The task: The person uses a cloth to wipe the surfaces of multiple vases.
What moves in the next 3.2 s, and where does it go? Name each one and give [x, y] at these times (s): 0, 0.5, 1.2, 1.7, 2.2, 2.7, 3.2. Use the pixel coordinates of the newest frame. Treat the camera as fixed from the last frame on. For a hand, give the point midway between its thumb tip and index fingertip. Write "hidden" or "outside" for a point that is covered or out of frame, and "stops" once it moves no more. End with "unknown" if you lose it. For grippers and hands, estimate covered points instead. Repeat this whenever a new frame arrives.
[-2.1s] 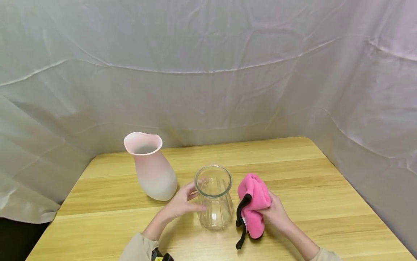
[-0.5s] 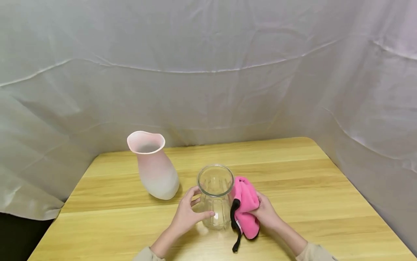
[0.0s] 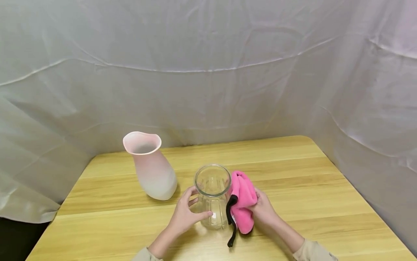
pink cloth with black trim: [242, 201] [240, 191] [242, 185] [240, 189] [241, 198] [242, 204] [243, 206]
right hand: [239, 194] [240, 187] [241, 181] [238, 186] [239, 195] [239, 200] [241, 201]

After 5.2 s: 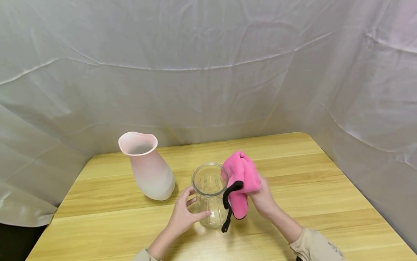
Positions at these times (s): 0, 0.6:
pink cloth with black trim: [241, 183] [240, 192]
right hand: [239, 180] [238, 189]

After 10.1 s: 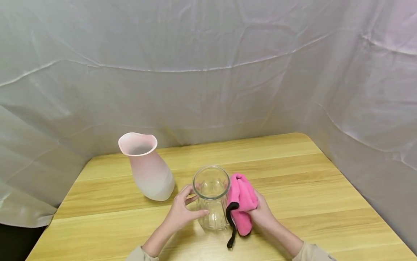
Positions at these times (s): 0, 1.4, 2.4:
pink cloth with black trim: [242, 202] [240, 188] [242, 203]
right hand: [240, 198] [239, 185] [241, 196]

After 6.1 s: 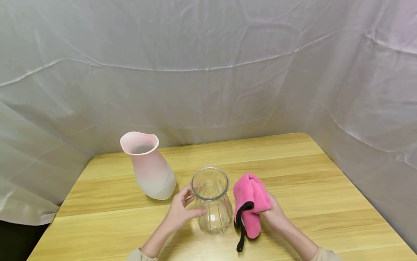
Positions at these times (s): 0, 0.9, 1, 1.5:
pink cloth with black trim: [251, 203] [242, 205] [242, 203] hidden
right hand: [252, 195] [239, 199] [238, 198] unknown

